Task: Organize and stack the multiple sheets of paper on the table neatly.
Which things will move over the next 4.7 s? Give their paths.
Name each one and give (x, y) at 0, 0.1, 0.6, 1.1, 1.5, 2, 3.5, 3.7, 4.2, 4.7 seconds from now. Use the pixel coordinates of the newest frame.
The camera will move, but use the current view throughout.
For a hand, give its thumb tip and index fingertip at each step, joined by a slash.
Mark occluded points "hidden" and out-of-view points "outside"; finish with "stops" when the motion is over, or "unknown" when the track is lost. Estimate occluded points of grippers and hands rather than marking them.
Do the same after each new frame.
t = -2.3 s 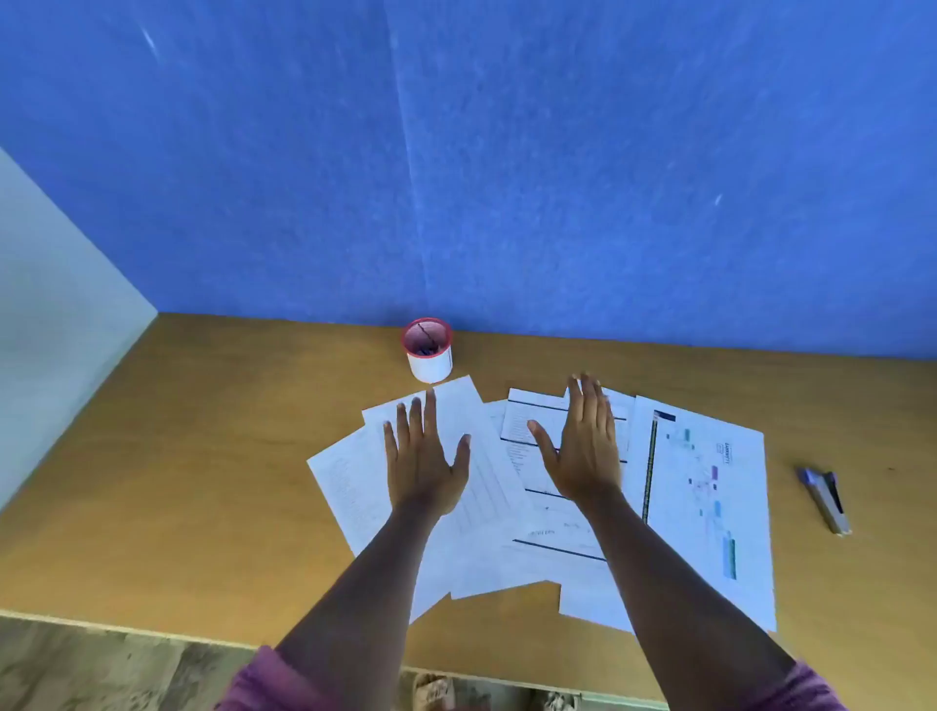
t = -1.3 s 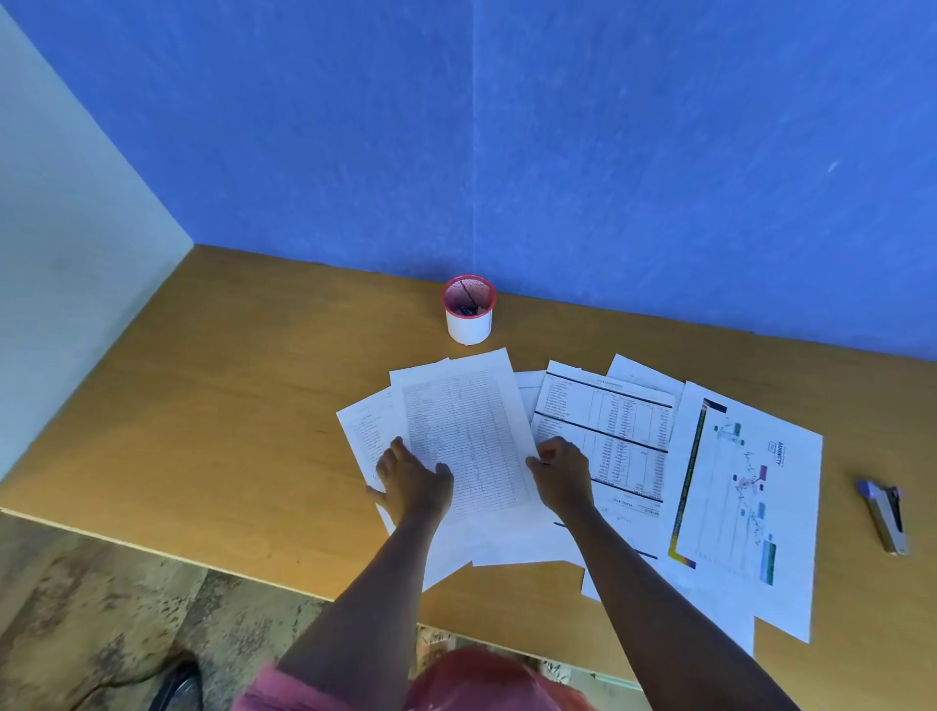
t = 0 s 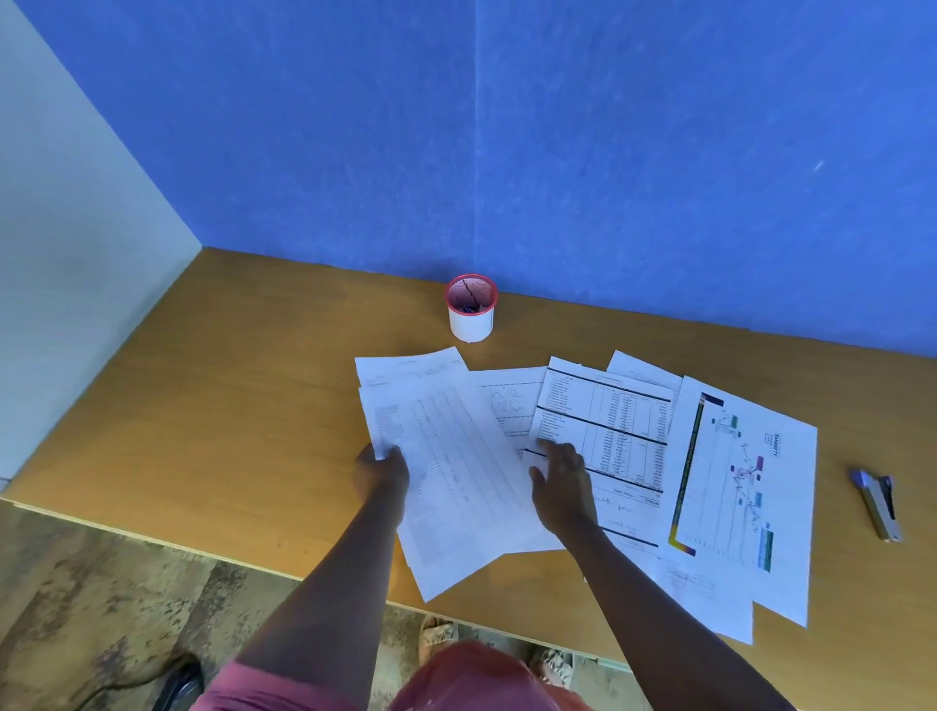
sheet with dense fine-print table: (444, 466) (434, 457) (453, 446) (489, 469) (506, 474) (532, 472) (535, 486) (533, 486) (499, 485) hidden
white form sheet with faint writing: (407, 369) (399, 357) (449, 319) (505, 340) (527, 347) (563, 349) (553, 377) (550, 377) (517, 367) hidden
black-barred table sheet with handwriting: (600, 447) (600, 447) (600, 447) (608, 460) (616, 466) (692, 483) (767, 501) (759, 472) (596, 476) (531, 470)
sheet with colourful diagram: (739, 491) (739, 491) (739, 491) (739, 491) (739, 491) (799, 490) (727, 405) (698, 382) (527, 416) (476, 396)
left hand: (394, 448)/(385, 444) (386, 438)/(377, 432) (413, 410)/(412, 406) (457, 426)/(462, 418) (475, 432)/(480, 426) (508, 426)/(506, 425) (476, 444)/(492, 445) (479, 439)/(496, 436) (471, 435)/(483, 438) (490, 444)/(490, 433)
right hand: (536, 472)/(545, 445) (550, 480)/(565, 449) (607, 470)/(679, 471) (610, 475)/(670, 466) (611, 474)/(671, 468) (746, 501)/(768, 519) (845, 536)/(828, 539) (822, 517)/(809, 524) (653, 486)/(662, 480) (584, 470)/(594, 466)

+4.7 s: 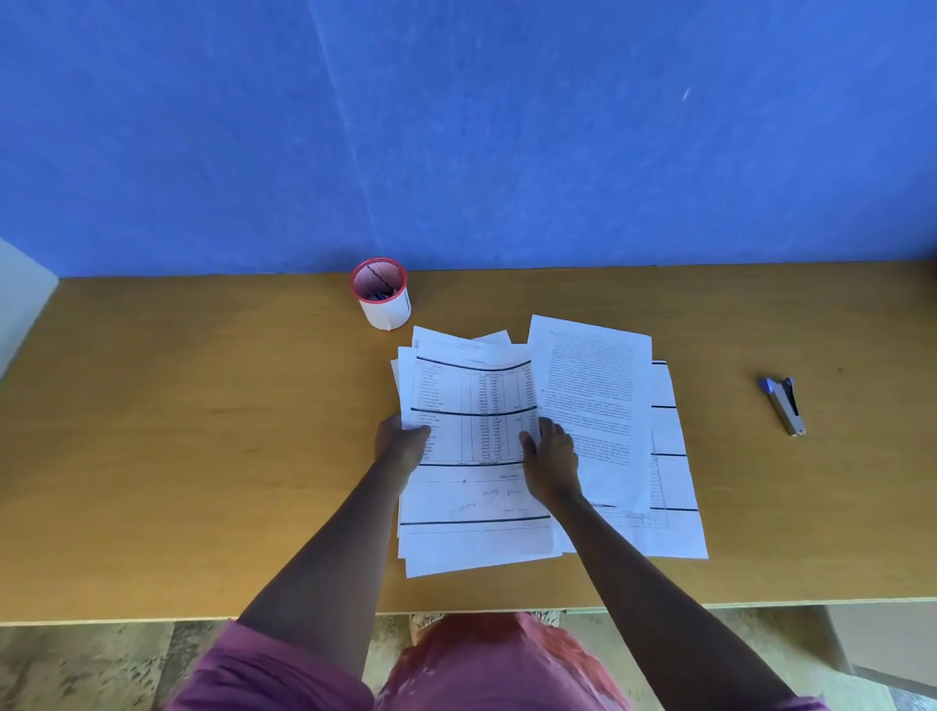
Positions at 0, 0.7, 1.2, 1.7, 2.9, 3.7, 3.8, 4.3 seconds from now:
black-barred table sheet with handwriting: (471, 447) (482, 369) (484, 342) (495, 348) (486, 375) (439, 430) (434, 436) (432, 456)
left hand: (427, 430)/(426, 419) (445, 346)/(441, 333) (448, 296)/(443, 291) (464, 319)/(450, 306) (444, 366)/(438, 359) (402, 422)/(395, 417) (399, 427)/(392, 422) (398, 450)/(387, 447)
right hand: (524, 435)/(533, 428) (504, 367)/(515, 349) (510, 335)/(526, 315) (514, 354)/(531, 336) (562, 386)/(572, 386) (583, 436)/(650, 421) (586, 435)/(648, 422) (632, 417)/(628, 418)

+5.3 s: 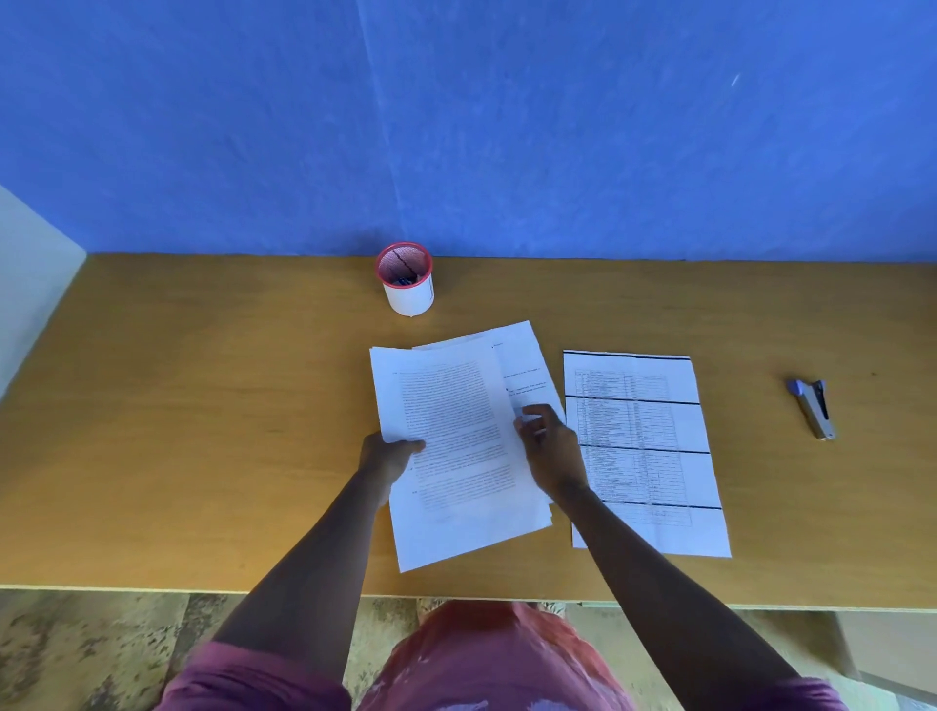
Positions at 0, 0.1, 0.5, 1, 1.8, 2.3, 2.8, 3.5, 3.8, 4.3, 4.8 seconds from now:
sheet with paragraphs of text: (457, 447) (457, 447) (455, 447) (454, 449) (386, 449) (379, 454) (378, 453) (394, 445) (442, 441) (409, 395) hidden
black-barred grid table sheet: (638, 447) (638, 447) (638, 447) (641, 462) (516, 438) (471, 452) (466, 447) (546, 395) (549, 402) (494, 432) (491, 434)
worksheet with small line drawings: (523, 388) (523, 388) (523, 388) (523, 388) (523, 388) (523, 388) (472, 341) (486, 376) (476, 378) (509, 332) hidden
left hand: (427, 446)/(416, 435) (427, 446)/(415, 435) (425, 447)/(415, 436) (421, 446)/(409, 437) (355, 448)/(331, 443) (350, 453)/(328, 448) (349, 453)/(327, 448) (366, 444)/(345, 437) (412, 439)/(401, 430) (438, 408)/(421, 416) (458, 424)/(449, 409)
right hand: (526, 423)/(530, 413) (553, 422)/(560, 406) (630, 453)/(715, 443) (642, 445)/(688, 437) (557, 389)/(570, 391) (525, 422)/(576, 399) (527, 420)/(574, 399) (622, 387)/(620, 391) (602, 401)/(600, 398) (543, 425)/(550, 400) (527, 430)/(554, 387)

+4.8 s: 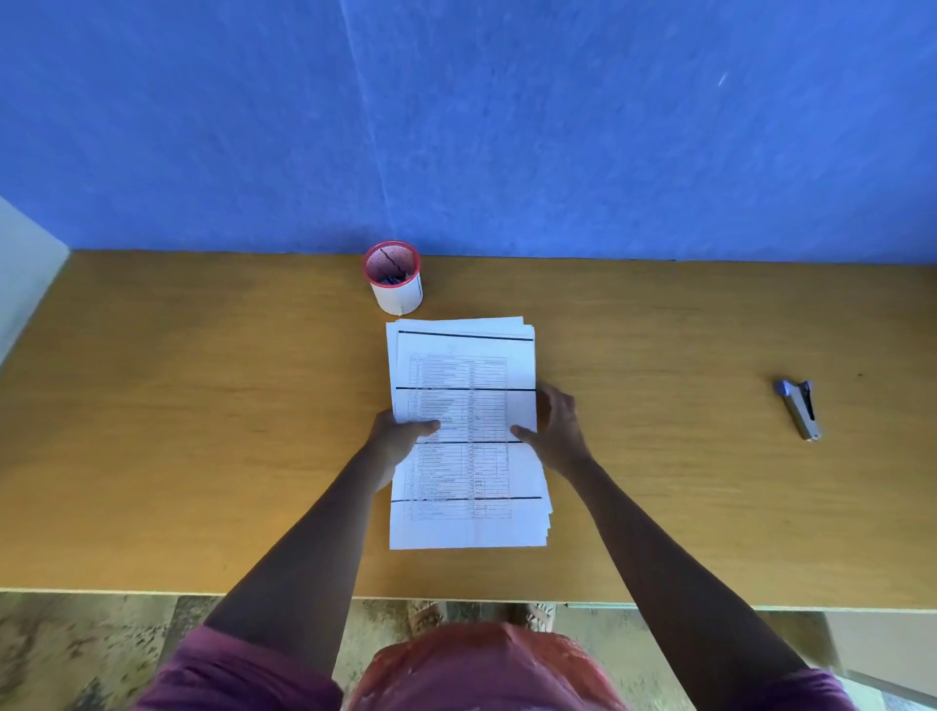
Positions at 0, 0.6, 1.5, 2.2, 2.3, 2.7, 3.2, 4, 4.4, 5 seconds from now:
black-barred grid table sheet: (468, 437) (512, 357) (535, 349) (540, 354) (541, 355) (538, 359) (546, 348) (558, 346) stops
left hand: (445, 425)/(436, 409) (495, 348)/(478, 337) (511, 322)/(491, 305) (468, 273)/(475, 301) (467, 270)/(474, 303) (509, 320)/(490, 311) (518, 309)/(497, 295) (535, 323)/(503, 302) (536, 343)/(516, 320) (536, 347)/(515, 326)
right hand: (514, 430)/(543, 388) (529, 368)/(550, 359) (554, 349)/(570, 328) (623, 284)/(634, 331) (623, 283)/(629, 326) (556, 352)/(573, 334) (567, 342)/(582, 319) (572, 356)/(586, 324) (570, 368)/(582, 335) (573, 367)/(584, 340)

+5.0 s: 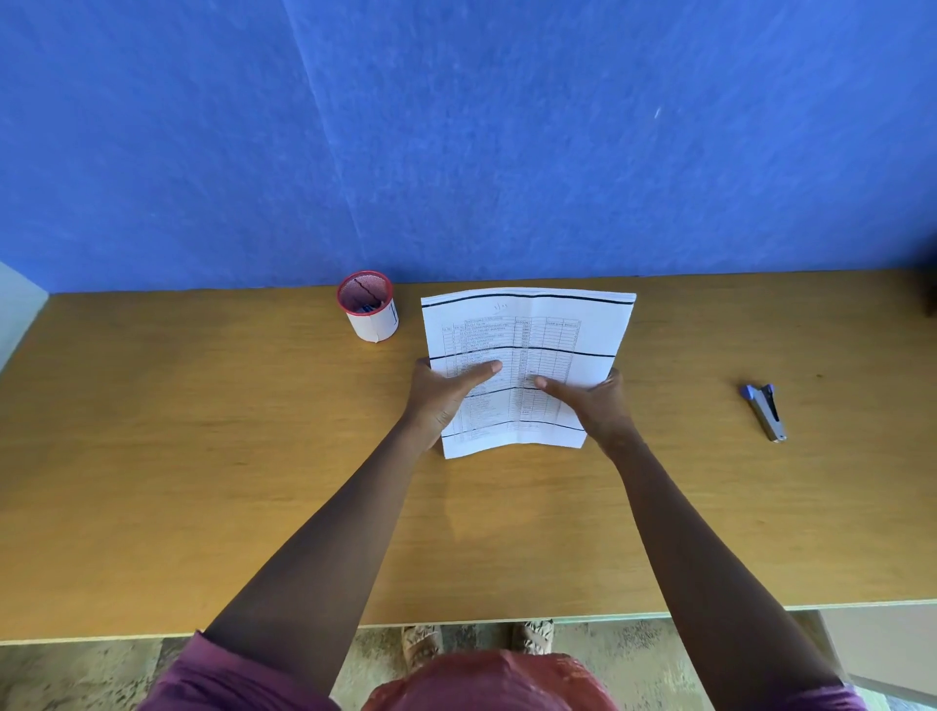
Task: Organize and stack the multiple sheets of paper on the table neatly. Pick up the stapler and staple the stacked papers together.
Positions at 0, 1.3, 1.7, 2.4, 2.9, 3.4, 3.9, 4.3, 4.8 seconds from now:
black-barred grid table sheet: (521, 369) (569, 461) (566, 464) (562, 466) (563, 463) (533, 460) stops
small blue and silver stapler: (763, 410) (763, 410) (763, 410) (763, 401) (679, 383) (574, 364) (516, 353) (499, 358) (498, 363)
left hand: (501, 365)/(482, 346) (502, 405)/(512, 406) (500, 410)/(511, 404) (498, 411)/(507, 408) (496, 412)/(507, 410) (469, 408)/(480, 403) stops
right hand: (538, 382)/(548, 356) (588, 437)/(597, 433) (621, 409)/(633, 402) (739, 407)/(776, 404) (674, 379)/(669, 379) (573, 335)/(541, 353) (497, 372)/(503, 357) (497, 375)/(487, 347) (496, 386)/(492, 361)

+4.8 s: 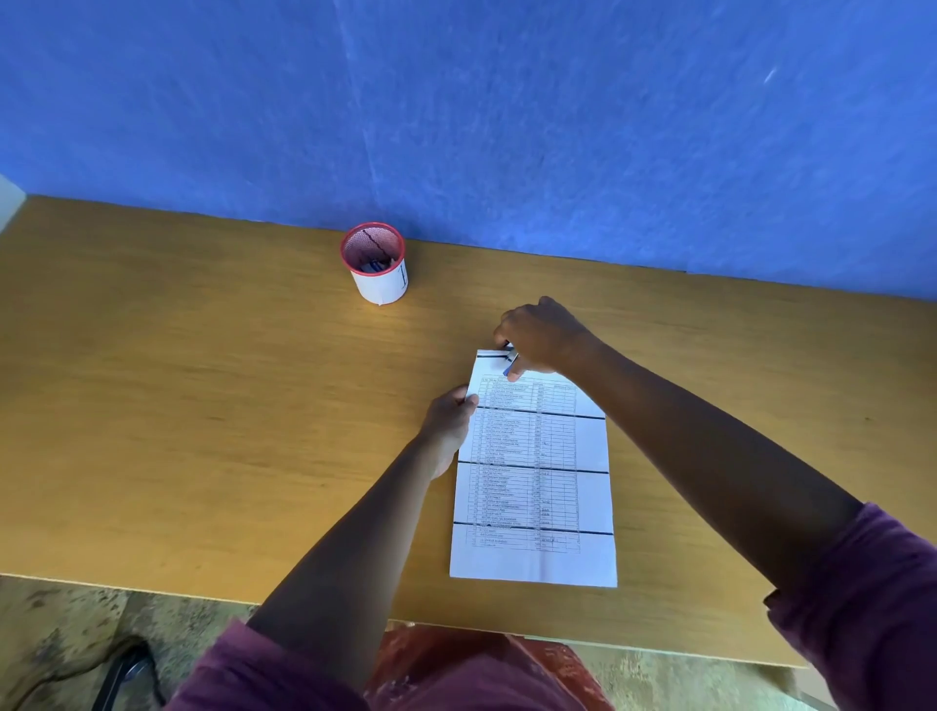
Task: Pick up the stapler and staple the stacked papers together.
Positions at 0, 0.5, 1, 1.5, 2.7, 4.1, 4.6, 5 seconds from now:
small blue and silver stapler: (512, 356) (491, 361) (490, 356) (490, 359) (478, 377) (516, 344) (661, 405) (730, 432)
left hand: (474, 399)/(487, 394) (476, 400)/(489, 401) (476, 400)/(489, 397) (477, 400)/(488, 404) (505, 385)/(504, 381) (499, 392)/(496, 383) (488, 380)/(485, 383) (489, 381)/(481, 383)
right hand: (507, 381)/(507, 351) (497, 386)/(491, 353) (500, 378)/(486, 348) (500, 377)/(489, 348) (492, 382)/(487, 370) (503, 361)/(500, 335) (643, 398)/(666, 398) (705, 421)/(735, 431)

